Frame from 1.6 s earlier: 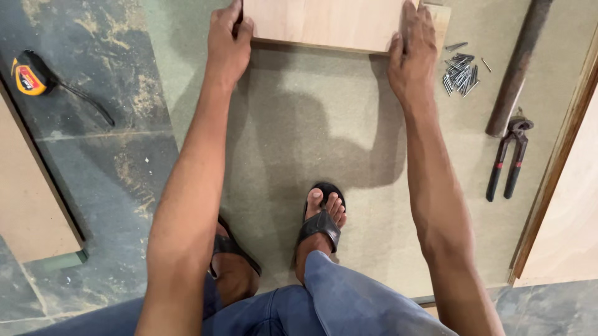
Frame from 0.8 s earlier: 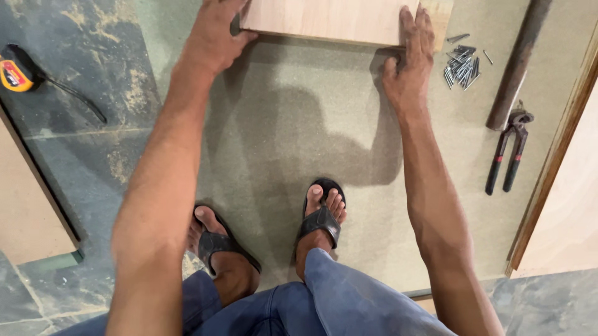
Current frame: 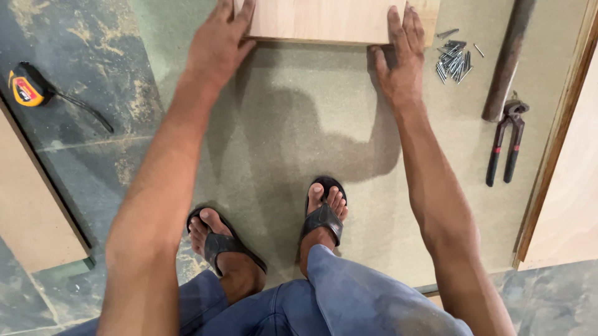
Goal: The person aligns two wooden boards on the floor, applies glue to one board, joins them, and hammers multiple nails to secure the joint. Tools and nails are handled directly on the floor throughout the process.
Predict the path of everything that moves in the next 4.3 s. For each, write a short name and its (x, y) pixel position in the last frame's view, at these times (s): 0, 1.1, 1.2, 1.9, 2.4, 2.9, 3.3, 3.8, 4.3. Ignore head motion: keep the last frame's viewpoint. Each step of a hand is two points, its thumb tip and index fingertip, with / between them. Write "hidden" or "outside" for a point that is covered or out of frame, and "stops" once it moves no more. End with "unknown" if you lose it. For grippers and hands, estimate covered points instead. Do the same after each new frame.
wide plywood board: (322, 17) (319, 27) (318, 29) outside outside outside outside outside outside
hammer: (510, 51) (510, 51) (510, 51) (510, 51) (510, 51) (510, 51) (510, 51) (510, 51) (522, 37)
left hand: (252, 45)/(250, 0) (247, 38)/(243, 10) (247, 38)/(244, 9) (245, 37)/(249, 4) (261, 38)/(248, 2) (242, 1)/outside outside (250, 0)/outside (252, 3)/outside
right hand: (381, 52)/(392, 12) (374, 51)/(390, 13) (375, 51)/(390, 14) (378, 48)/(395, 11) (359, 54)/(384, 14) (305, 55)/(319, 19) (303, 51)/(318, 14) outside (510, 38)/(533, 29)

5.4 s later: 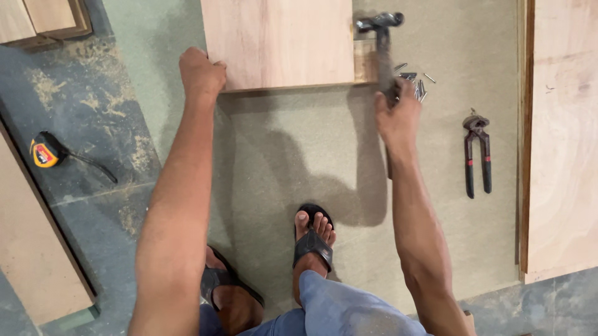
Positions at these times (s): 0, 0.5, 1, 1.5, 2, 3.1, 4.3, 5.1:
wide plywood board: (278, 35) (274, 44) (271, 47) (270, 50) (279, 58) (283, 65) (281, 68) (283, 72)
hammer: (388, 89) (324, 84) (321, 76) (321, 76) (354, 93) (355, 100) (379, 122) (377, 127)
left hand: (222, 63)/(210, 62) (219, 61)/(205, 63) (220, 61)/(205, 69) (214, 78)/(213, 92) (218, 80)/(214, 94) (218, 81)/(214, 92) (216, 79)/(207, 95) (218, 81)/(218, 86)
right hand: (380, 93)/(394, 80) (318, 69)/(334, 43) (267, 100)/(270, 65) (272, 94)/(274, 64) (347, 84)/(360, 80) (349, 84)/(361, 80) (373, 110)/(385, 100) (371, 116)/(382, 106)

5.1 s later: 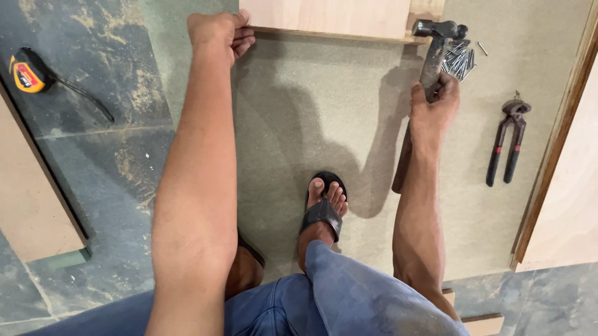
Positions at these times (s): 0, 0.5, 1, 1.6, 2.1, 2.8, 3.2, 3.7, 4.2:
wide plywood board: (325, 15) (326, 17) (328, 18) (329, 20) (327, 21) (328, 23) (329, 23) (358, 10) outside
hammer: (422, 101) (420, 102) (424, 102) (441, 102) (451, 93) (432, 92) (354, 77) (342, 88) (342, 88)
left hand: (245, 14)/(245, 22) (246, 14)/(245, 23) (248, 13)/(246, 22) (247, 13)/(247, 23) (245, 14)/(245, 23) (243, 15)/(244, 21) (246, 17)/(242, 22) (249, 15)/(245, 12) (232, 22)/outside
right hand: (418, 86)/(433, 76) (415, 88)/(432, 78) (417, 88)/(433, 77) (428, 92)/(451, 76) (407, 99)/(414, 77) (378, 99)/(383, 78) (311, 86)/(314, 61) (292, 39)/(291, 5) (265, 7)/outside

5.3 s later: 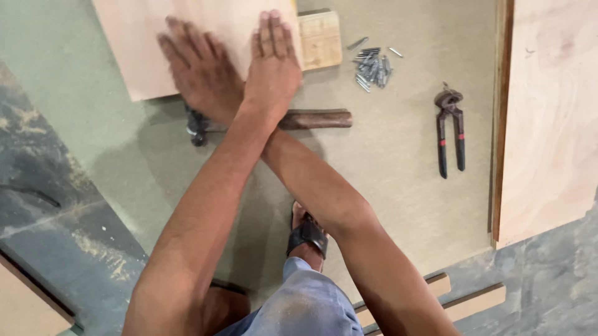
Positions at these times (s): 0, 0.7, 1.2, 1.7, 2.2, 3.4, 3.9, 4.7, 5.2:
wide plywood board: (192, 23) (192, 23) (192, 23) (192, 23) (192, 23) (192, 23) (192, 23) (205, 10) outside
narrow wooden plank: (320, 40) (320, 40) (320, 40) (320, 40) (320, 40) (320, 40) (334, 37) (256, 99) (284, 127)
red pencil: hidden hidden (338, 37) (313, 28) (323, 67) (359, 39) (432, 29) stops
left hand: (288, 60)/(282, 21) (310, 74)/(295, 21) (308, 68)/(294, 21) (309, 70)/(297, 21) (306, 72)/(295, 25) (304, 71)/(294, 24) (299, 57)/(282, 17) outside (179, 22)/(177, 15)

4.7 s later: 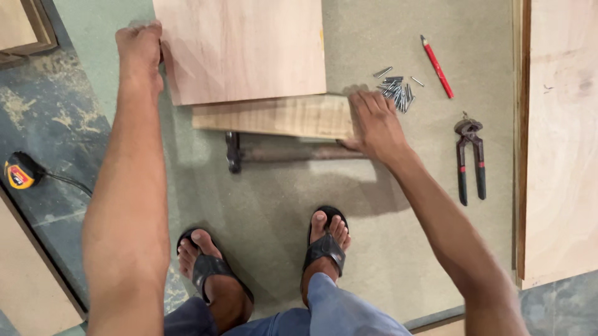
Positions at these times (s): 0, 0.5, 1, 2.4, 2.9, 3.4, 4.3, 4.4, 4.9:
wide plywood board: (241, 42) (219, 52) stops
narrow wooden plank: (276, 117) (298, 142) (269, 63) (254, 36) (265, 36) (265, 36) (280, 44) (282, 42) (289, 52)
yellow glue tub: hidden hidden hidden outside outside (384, 41) stops
flat grey rectangular board: hidden hidden hidden outside (402, 36) (441, 22) (574, 67) stops
small tan wooden piece: hidden hidden hidden hidden outside outside (577, 33) stops
left hand: (155, 20)/(156, 27) (218, 48)/(217, 42) (284, 131)/(235, 93) (279, 23)/outside (306, 58)/(314, 41) (319, 26)/(339, 32) (264, 105)/(270, 113) (266, 101)/(272, 115) (262, 100)/(282, 109)
right hand: (343, 141)/(353, 92) (366, 97)/(341, 72) (265, 95)/(249, 66) outside (420, 15)/outside (420, 57)/(475, 0) (348, 81)/(386, 24) (350, 80)/(383, 34) (393, 100)/(392, 68)

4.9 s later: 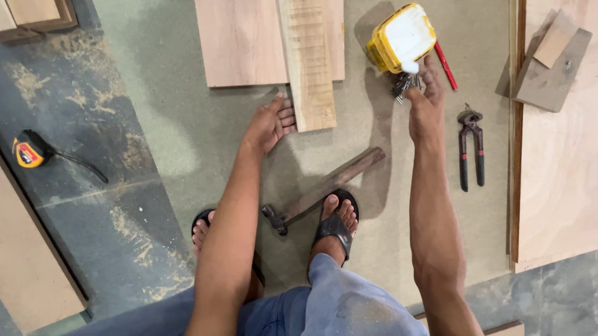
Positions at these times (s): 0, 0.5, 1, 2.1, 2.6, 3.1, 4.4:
narrow wooden plank: (308, 47) (305, 42) (305, 43) (303, 50) (310, 59) (310, 65) (301, 51)
left hand: (281, 92)/(298, 102) (288, 94)/(294, 99) (289, 93)/(297, 98) (282, 99)/(294, 104) (281, 99)/(293, 105) (278, 98)/(295, 105) (267, 93)/(285, 104)
right hand: (408, 93)/(407, 64) (306, 13)/outside outside (302, 42)/(288, 11) (308, 95)/(293, 65) (316, 146)/(302, 116) (365, 71)/(393, 38)

